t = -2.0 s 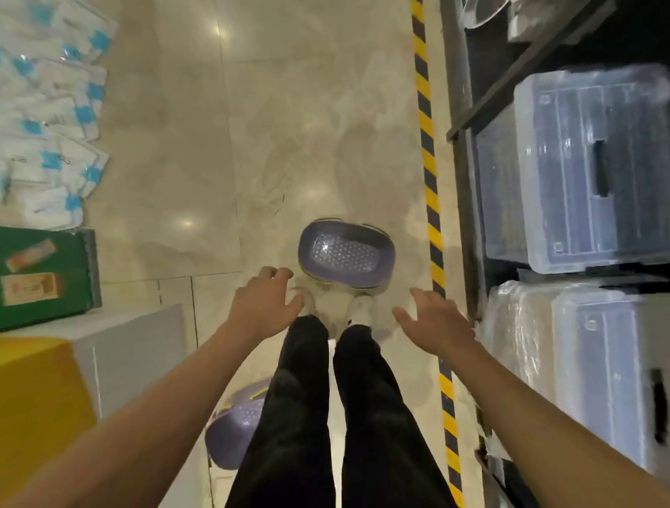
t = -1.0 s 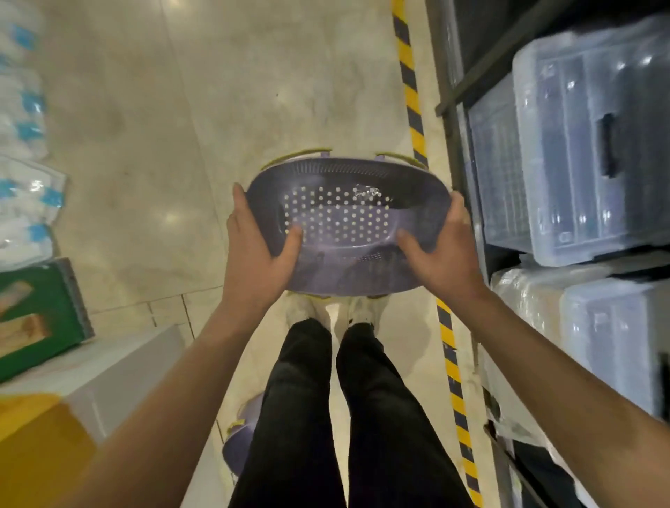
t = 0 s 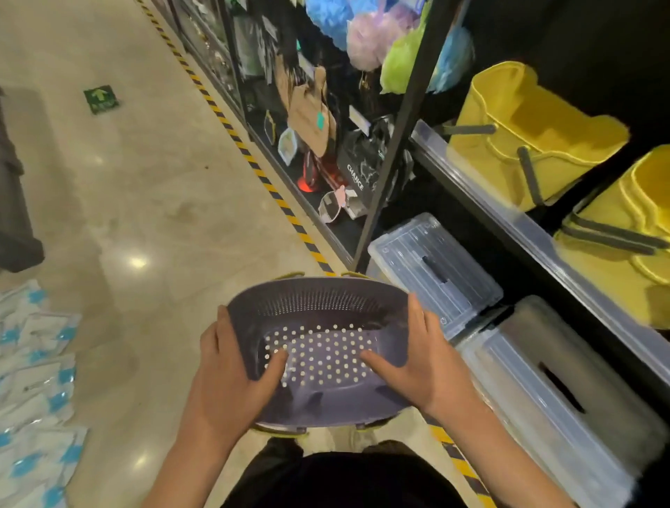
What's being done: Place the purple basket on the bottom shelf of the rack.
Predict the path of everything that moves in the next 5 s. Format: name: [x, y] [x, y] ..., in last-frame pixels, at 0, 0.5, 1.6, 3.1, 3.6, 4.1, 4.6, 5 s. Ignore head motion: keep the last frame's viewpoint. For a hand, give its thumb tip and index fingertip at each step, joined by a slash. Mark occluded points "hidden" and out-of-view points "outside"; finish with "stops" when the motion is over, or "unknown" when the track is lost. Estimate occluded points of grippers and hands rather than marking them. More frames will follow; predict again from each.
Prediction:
purple basket with yellow handles: [320, 354] [462, 464] outside hidden hidden outside outside outside
left hand: [285, 352]/[224, 304] [442, 419]/[445, 331] outside unknown
right hand: [363, 352]/[409, 290] outside unknown

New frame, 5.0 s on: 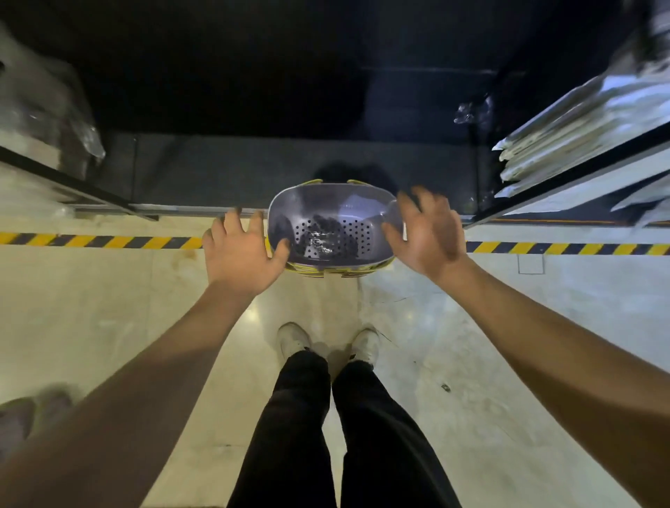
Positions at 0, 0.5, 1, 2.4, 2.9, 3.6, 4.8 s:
purple basket with yellow handles: [15, 424] [15, 424] [15, 424] [15, 424] [15, 424] outside outside
left hand: [284, 239]/[253, 217] outside outside outside outside outside unknown
right hand: [389, 224]/[405, 201] [169, 309]/[208, 184] outside outside outside outside unknown

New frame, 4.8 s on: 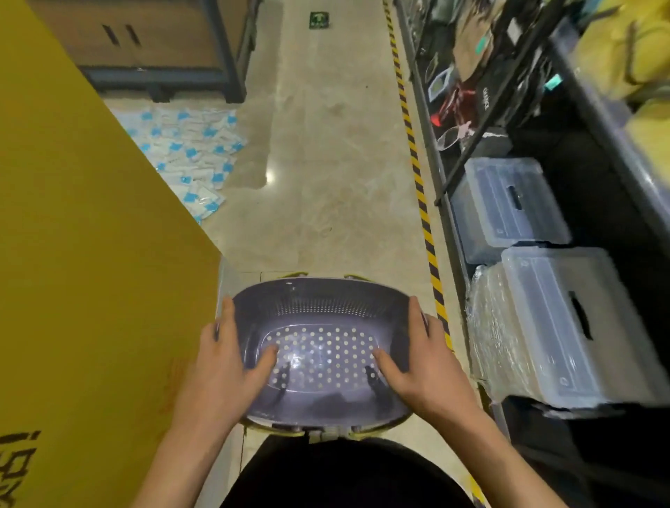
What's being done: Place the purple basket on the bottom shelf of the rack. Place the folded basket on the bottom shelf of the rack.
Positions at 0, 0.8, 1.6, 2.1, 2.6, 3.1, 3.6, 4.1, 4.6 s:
purple basket with yellow handles: [322, 354] outside outside outside outside outside outside outside outside
left hand: [277, 347]/[226, 295] outside/[536, 507] outside outside outside outside outside outside outside
right hand: [376, 349]/[414, 293] outside unknown

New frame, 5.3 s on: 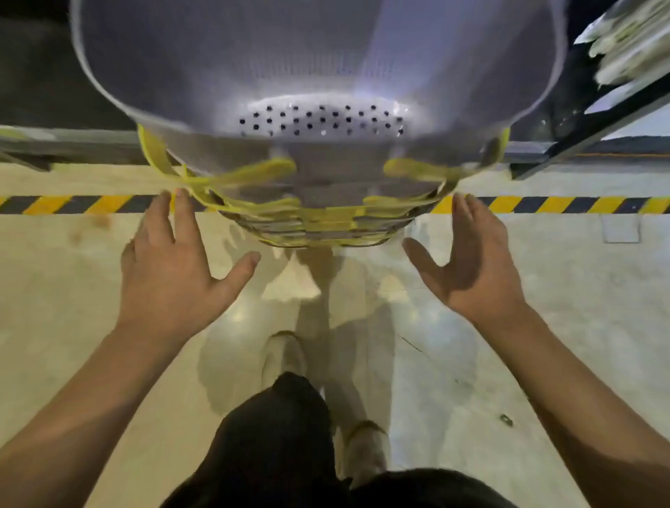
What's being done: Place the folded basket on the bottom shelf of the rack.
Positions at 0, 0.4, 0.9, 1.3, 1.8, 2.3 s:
purple basket with yellow handles: [319, 196] [324, 185] [323, 178] [317, 129] outside outside
purple basket with yellow handles: [319, 89] [324, 87] [319, 59] outside hidden outside
stack of nested yellow and purple baskets: [319, 227] [324, 230] [327, 236] [320, 222] [304, 48] outside
left hand: [254, 253]/[179, 196] [262, 208]/[195, 162] [286, 199]/[207, 154] [258, 165]/[160, 108] outside outside
right hand: [406, 241]/[441, 210] [401, 209]/[418, 165] [390, 200]/[420, 162] [411, 167]/[438, 121] outside outside

